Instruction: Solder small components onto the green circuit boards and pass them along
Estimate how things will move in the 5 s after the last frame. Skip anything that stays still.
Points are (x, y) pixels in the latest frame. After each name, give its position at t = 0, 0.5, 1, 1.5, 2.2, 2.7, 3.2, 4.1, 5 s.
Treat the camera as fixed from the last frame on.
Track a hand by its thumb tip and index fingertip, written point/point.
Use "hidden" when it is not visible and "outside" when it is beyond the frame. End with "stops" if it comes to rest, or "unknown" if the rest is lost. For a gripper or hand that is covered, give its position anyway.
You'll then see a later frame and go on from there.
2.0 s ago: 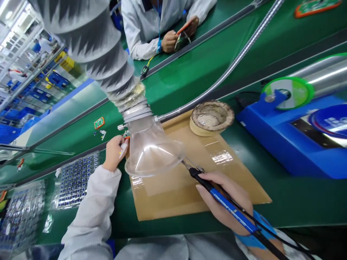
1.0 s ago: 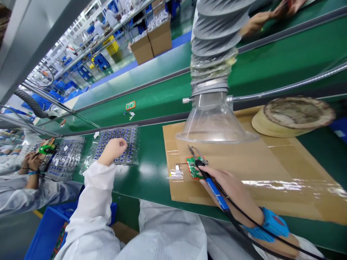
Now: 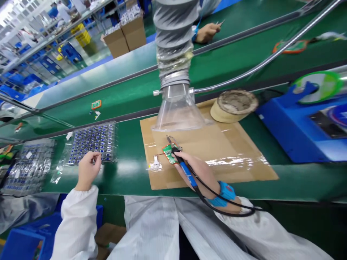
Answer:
blue soldering iron: (186, 170) (190, 171) (197, 174) (196, 171) (197, 168) (224, 174) (215, 175) (217, 174) (225, 175)
green circuit board with orange rim: (171, 154) (177, 154) (175, 151) (171, 152) (171, 155) (178, 159) stops
small blue component: (94, 160) (96, 162) (138, 167) (147, 166) (159, 163) (159, 157) stops
left hand: (100, 156)/(101, 155) (100, 158)/(101, 156) (141, 154)/(141, 158) (171, 157)/(167, 166) (170, 162)/(169, 167) (165, 157)/(165, 161) stops
right hand: (179, 164)/(175, 155) (178, 164)/(176, 152) (178, 165)/(177, 156) (175, 164)/(179, 154) (178, 158)/(180, 151) (199, 167)/(198, 163) (193, 168)/(193, 165) (193, 166)/(194, 164) (200, 167)/(200, 162)

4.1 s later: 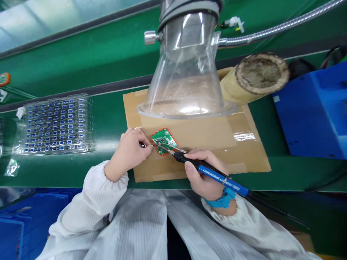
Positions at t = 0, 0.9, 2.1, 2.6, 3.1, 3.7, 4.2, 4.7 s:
blue soldering iron: (213, 174) (222, 175) (245, 171) (242, 172) (201, 167) (172, 167) (183, 163) (200, 163)
green circuit board with orange rim: (164, 141) (164, 141) (12, 38) stops
green circuit board with orange rim: hidden hidden hidden (138, 67) (156, 136) (153, 135) (158, 138) (161, 138)
right hand: (184, 161)/(185, 160) (191, 162)/(192, 157) (215, 153)/(219, 149) (212, 154)/(214, 150) (179, 154)/(181, 143) (158, 158)/(159, 143) (166, 155)/(169, 140) (176, 149)/(179, 137)

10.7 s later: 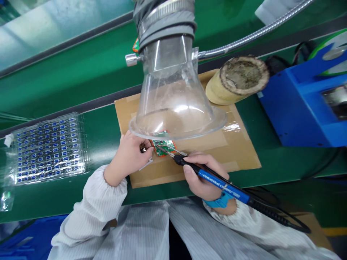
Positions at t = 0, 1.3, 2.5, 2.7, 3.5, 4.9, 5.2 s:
blue soldering iron: (210, 178) (216, 176) (249, 173) (244, 172) (212, 177) (192, 177) (188, 176)
green circuit board with orange rim: (163, 144) (164, 143) (76, 72) outside stops
green circuit board with orange rim: (136, 45) (136, 45) (136, 45) (84, 51) (149, 153) (153, 150) (154, 149)
left hand: (148, 148)/(149, 152) (148, 147)/(147, 153) (74, 91)/(71, 91) (87, 74)/(83, 72) (140, 150)/(137, 146) (160, 171)/(154, 171) (158, 169)/(157, 171)
right hand: (183, 164)/(185, 163) (186, 163)/(188, 160) (213, 161)/(217, 156) (212, 160)/(213, 156) (185, 167)/(187, 155) (163, 169)/(167, 155) (159, 166)/(164, 156)

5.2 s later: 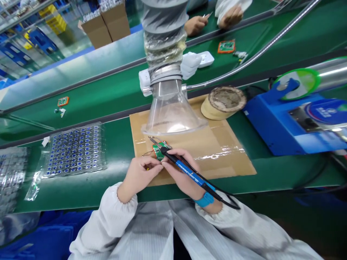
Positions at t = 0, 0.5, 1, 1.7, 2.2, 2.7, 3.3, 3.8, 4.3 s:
blue soldering iron: (187, 169) (185, 167) (184, 167) (190, 170) (198, 174) (196, 174) (194, 177) (203, 175) (220, 168)
small blue component: (147, 168) (147, 165) (145, 161) (143, 155) (145, 152) (145, 152) (145, 152) (145, 152) (143, 155)
left hand: (163, 166)/(162, 169) (160, 163)/(160, 166) (162, 163)/(159, 167) (152, 154)/(151, 158) (150, 153)/(149, 157) (150, 153)/(149, 158) (150, 153)/(149, 158) (150, 153)/(149, 158) (148, 154)/(146, 158)
right hand: (163, 161)/(168, 154) (162, 160)/(168, 152) (161, 160)/(168, 152) (168, 159)/(173, 153) (177, 165)/(177, 163) (175, 165)/(176, 163) (174, 166)/(174, 164) (181, 165)/(182, 162) (194, 158)/(195, 157)

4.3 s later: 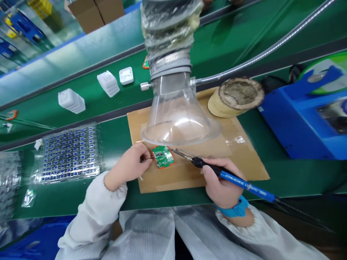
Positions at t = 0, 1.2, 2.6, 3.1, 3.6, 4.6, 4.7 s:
blue soldering iron: (232, 178) (234, 184) (183, 177) (185, 179) (198, 177) (195, 172) (204, 173)
green circuit board with orange rim: (163, 156) (55, 104) stops
green circuit board with orange rim: (146, 63) (144, 97) (157, 157) (158, 160) (163, 166) (165, 156) (167, 157)
small blue component: hidden hidden hidden hidden (158, 171) (149, 165) (144, 161)
left hand: (149, 158)/(146, 162) (136, 114)/(129, 116) (87, 143)/(90, 139) (77, 134)/(80, 134) (158, 161)/(157, 163) (159, 162)/(160, 167) (154, 159)/(155, 164)
right hand: (201, 164)/(201, 162) (202, 170)/(202, 168) (170, 169)/(168, 156) (170, 169)/(169, 156) (176, 167)/(177, 155) (171, 162)/(175, 153) (178, 160)/(181, 152)

